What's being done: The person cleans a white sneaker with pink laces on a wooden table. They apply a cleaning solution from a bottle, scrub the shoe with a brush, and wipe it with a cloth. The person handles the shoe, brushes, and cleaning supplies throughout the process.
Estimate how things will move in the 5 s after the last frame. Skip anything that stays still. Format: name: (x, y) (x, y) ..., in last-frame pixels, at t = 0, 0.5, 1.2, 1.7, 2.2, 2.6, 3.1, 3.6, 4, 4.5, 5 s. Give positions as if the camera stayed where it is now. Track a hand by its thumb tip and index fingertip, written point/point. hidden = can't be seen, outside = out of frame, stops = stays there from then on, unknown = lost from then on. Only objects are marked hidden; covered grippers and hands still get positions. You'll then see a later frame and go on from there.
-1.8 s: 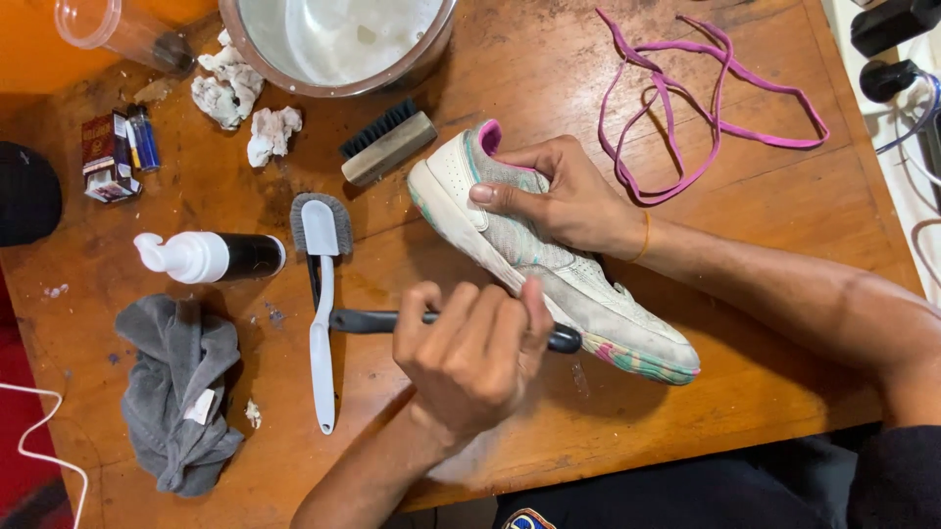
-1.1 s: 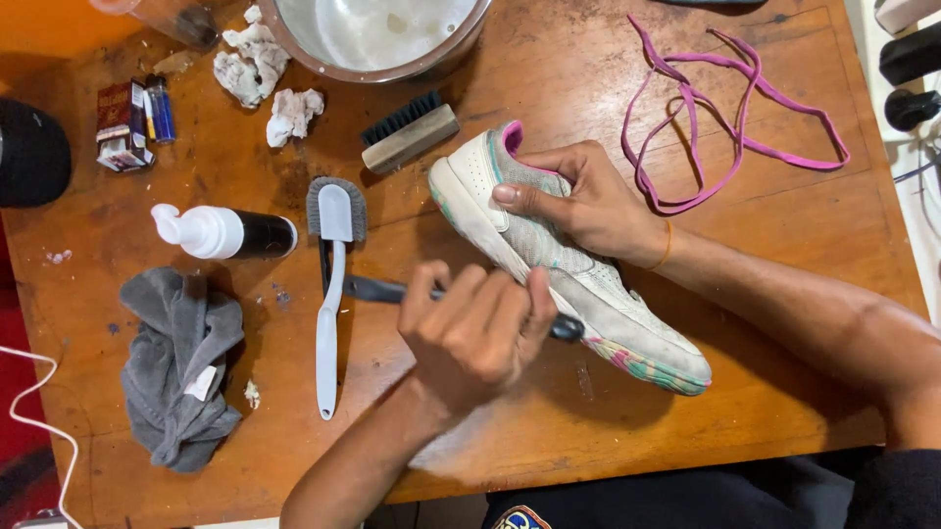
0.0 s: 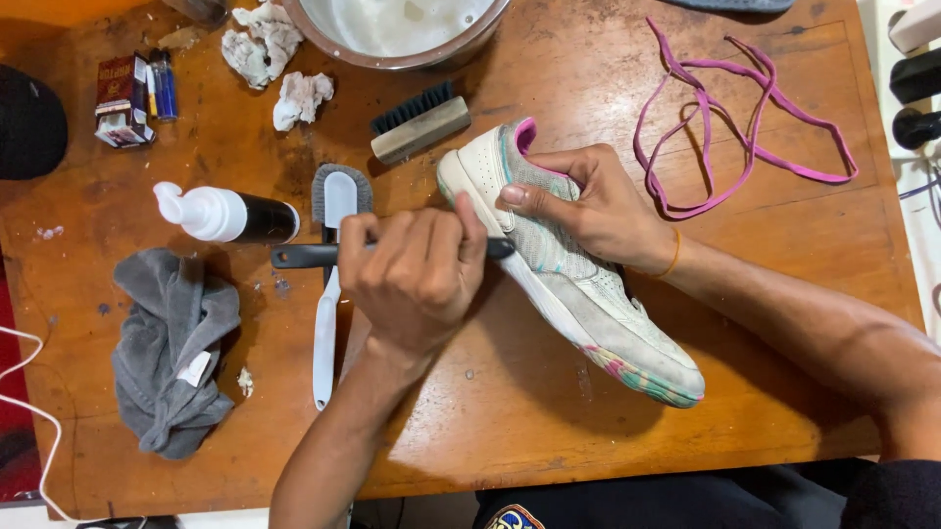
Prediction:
white sneaker with pink lining: (566, 272) (567, 274) (570, 276) (570, 269) (573, 272) (574, 268) (577, 272) (576, 275) (581, 275) (586, 281) (589, 284)
small black-handled brush: (394, 253) (397, 251) (392, 252) (370, 227) (410, 248) (359, 222) (408, 246) (398, 247) (375, 214) (383, 218) (366, 203)
left hand: (461, 201)/(454, 247) (466, 198)/(457, 245) (465, 203)/(454, 252) (447, 196)/(440, 245) (478, 221)/(462, 261) (436, 193)/(428, 245) (477, 217)/(455, 266) (464, 211)/(444, 259) (444, 181)/(426, 237) (456, 184)/(433, 234) (449, 180)/(429, 228)
right hand: (503, 198)/(487, 203) (498, 204)/(483, 204) (500, 207)/(482, 200) (506, 202)/(489, 200) (504, 205)/(492, 214) (504, 211)/(489, 209) (513, 214)/(499, 206) (512, 216)/(491, 206) (512, 220)/(495, 212) (508, 226)/(499, 236) (499, 226)/(493, 238)

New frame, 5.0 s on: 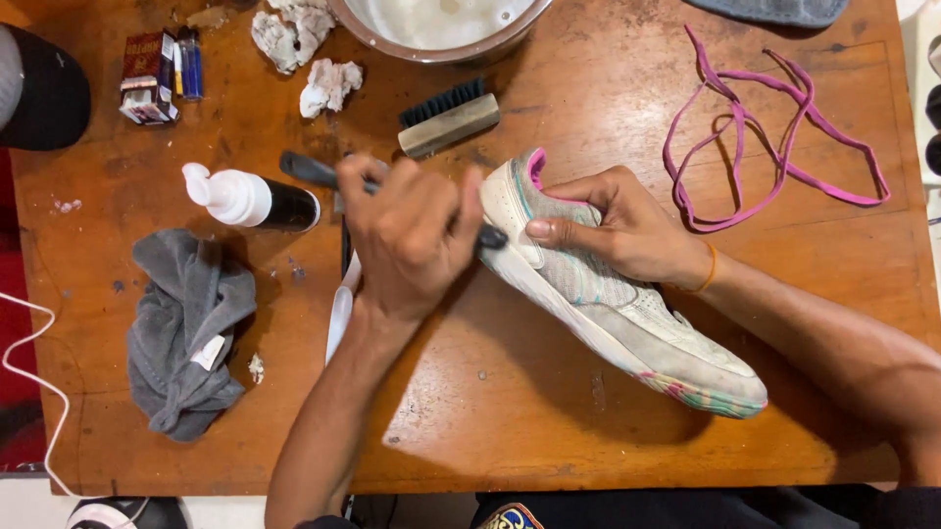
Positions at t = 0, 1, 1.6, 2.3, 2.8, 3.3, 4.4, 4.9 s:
white sneaker with pink lining: (613, 294) (612, 297) (601, 303) (604, 300) (603, 298) (604, 297) (591, 292) (589, 299)
small black-handled brush: (394, 200) (417, 201) (388, 197) (412, 220) (416, 227) (422, 231) (367, 192) (364, 188)
left hand: (479, 181)/(454, 228) (497, 198)/(465, 239) (470, 179)/(443, 223) (490, 199)/(469, 240) (499, 213)/(473, 250) (485, 206)/(463, 246) (448, 171)/(431, 215) (451, 171)/(437, 212)
right hand: (525, 231)/(518, 242) (528, 235)/(510, 238) (527, 239)/(514, 250) (530, 239)/(508, 236) (539, 233)/(520, 234) (535, 229)/(520, 235) (528, 225)/(552, 248) (527, 232)/(531, 245)

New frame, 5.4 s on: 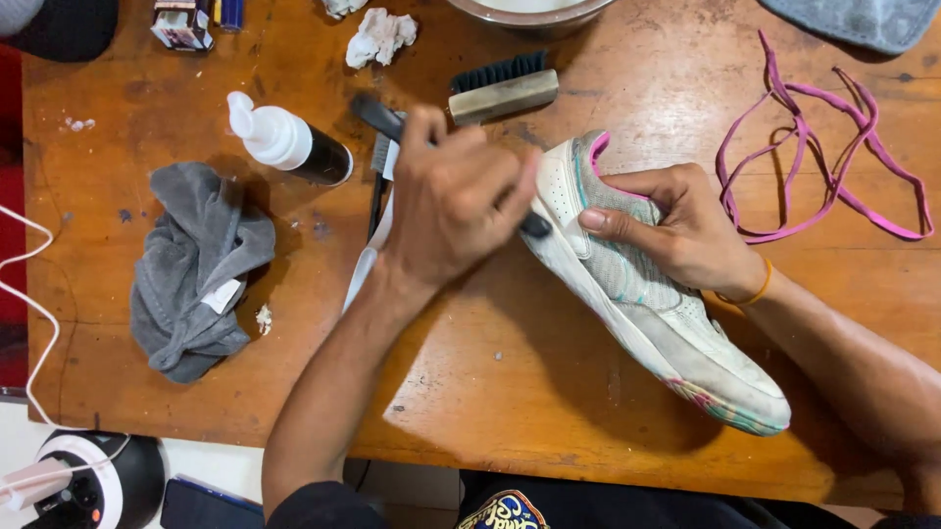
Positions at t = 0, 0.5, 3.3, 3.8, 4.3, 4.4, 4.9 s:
white sneaker with pink lining: (643, 289) (636, 212) (659, 205) (663, 206) (665, 197) (671, 200) (662, 214)
small black-handled brush: (451, 166) (402, 162) (414, 217) (451, 252) (416, 244) (506, 283) (377, 201)
left hand: (534, 164)/(503, 201) (432, 102)/(433, 176) (523, 213)/(508, 248) (551, 237)/(532, 263) (525, 220)/(512, 253) (606, 255)/(560, 286) (474, 162)/(466, 225)
right hand: (578, 220)/(591, 240) (637, 295)/(642, 262) (587, 203)/(602, 228) (584, 207)/(596, 239) (586, 190)/(573, 199) (582, 192)/(590, 219) (593, 216)/(598, 237)

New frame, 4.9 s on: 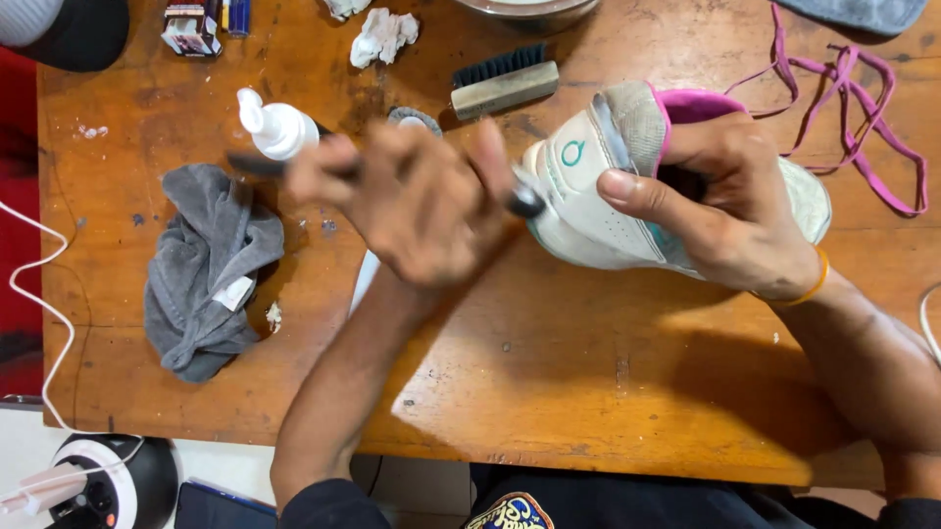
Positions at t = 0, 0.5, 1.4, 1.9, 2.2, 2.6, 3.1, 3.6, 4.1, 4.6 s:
white sneaker with pink lining: (666, 185) (664, 196) (667, 200) (658, 186) (655, 186) (652, 184) (645, 210) (672, 249) (670, 240) (678, 255)
small black-handled brush: (385, 179) (407, 169) (421, 193) (402, 159) (396, 161) (426, 177) (367, 152) (446, 323) (514, 357) (529, 360)
left hand: (479, 138)/(473, 203) (494, 153)/(505, 198) (494, 162)/(483, 222) (493, 146)/(481, 200) (477, 121)/(456, 189) (525, 170)/(512, 217) (398, 102)/(415, 146) (464, 320)/(445, 270) (525, 367)/(500, 317) (532, 373)/(520, 325)
right hand: (598, 189)/(603, 213) (590, 200)/(607, 227) (583, 203)/(607, 229) (592, 200)/(623, 230) (592, 193)/(665, 226) (592, 195)/(650, 229) (562, 245)/(597, 256) (558, 310)/(560, 315) (547, 295)/(609, 317) (565, 310)/(593, 332)

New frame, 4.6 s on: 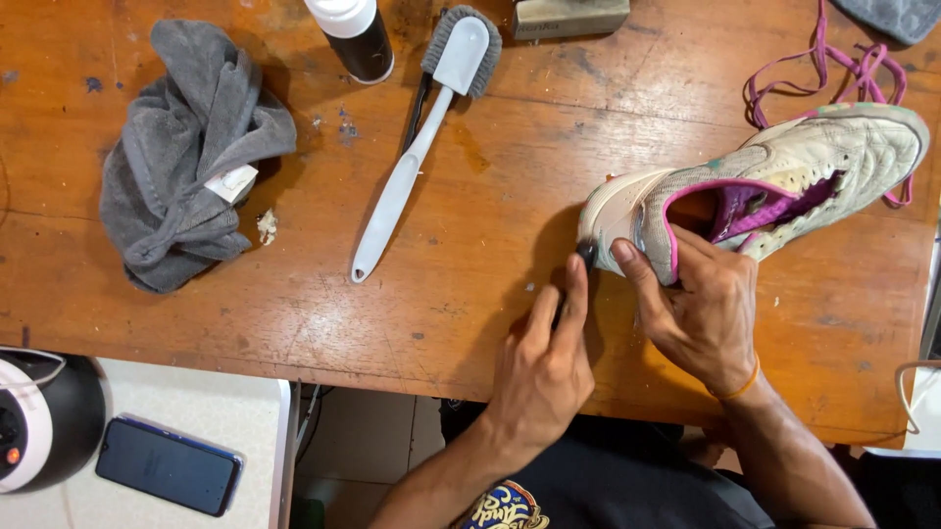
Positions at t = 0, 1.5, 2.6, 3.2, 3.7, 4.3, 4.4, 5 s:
white sneaker with pink lining: (757, 191) (770, 177) (773, 184) (790, 178) (847, 172) (800, 65) (775, 57) (722, 99)
small black-handled brush: (573, 294) (567, 300) (573, 255) (605, 319) (519, 247) (535, 56) (529, 54) (542, 68)
left hand: (570, 310)/(575, 255) (569, 322)/(573, 257) (575, 270)/(571, 205) (596, 333)/(595, 270) (534, 246)/(521, 189) (557, 48)/(539, 37) (551, 44)/(532, 37) (534, 9)/outside
right hand: (624, 243)/(644, 270) (625, 238)/(654, 273) (635, 236)/(669, 282) (637, 229)/(676, 277) (819, 213)/(863, 139) (807, 35)/(808, 87) (757, 50)/(780, 103) (588, 205)/(632, 196)

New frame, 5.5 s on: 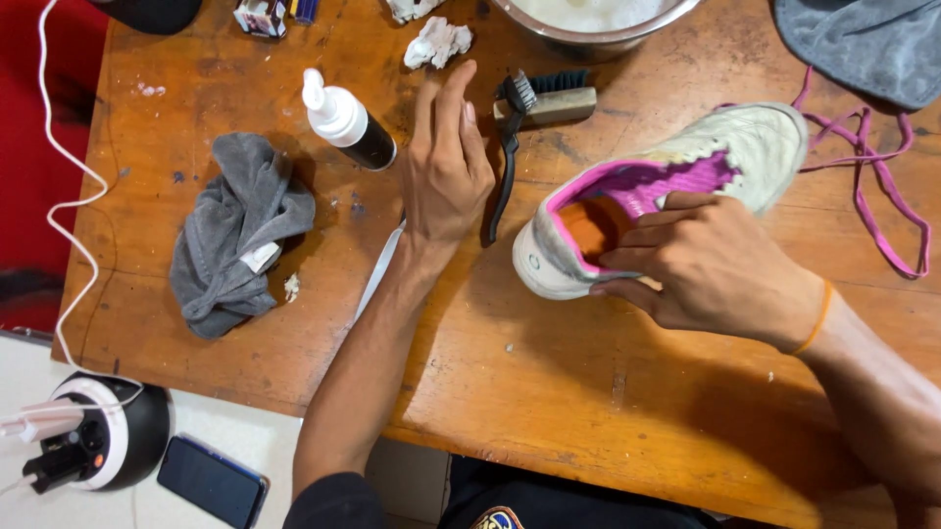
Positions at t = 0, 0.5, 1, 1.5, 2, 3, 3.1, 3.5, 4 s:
white sneaker with pink lining: (662, 194) (684, 260) (702, 254) (713, 284) (709, 328) (709, 242) (710, 235) (717, 231) (706, 220)
small crumpled white tissue: (437, 43) (437, 43) (440, 39) (557, 153) (562, 179) (606, 175) (608, 165) (602, 146) (628, 183)
left hand: (461, 106)/(466, 65) (456, 85)/(454, 15) (439, 42)/(444, 41) (547, 144)/(583, 128) (565, 179)/(597, 154) (549, 219)/(612, 174) (551, 218)/(612, 165) (564, 204)/(612, 166) (590, 227)/(634, 199)
right hand: (599, 286)/(607, 259) (605, 220)/(687, 236) (633, 250)/(721, 242) (627, 343)/(643, 337) (616, 386)/(580, 370) (632, 290)/(677, 293) (634, 277)/(688, 288) (636, 229)/(702, 251) (651, 182)/(699, 212)

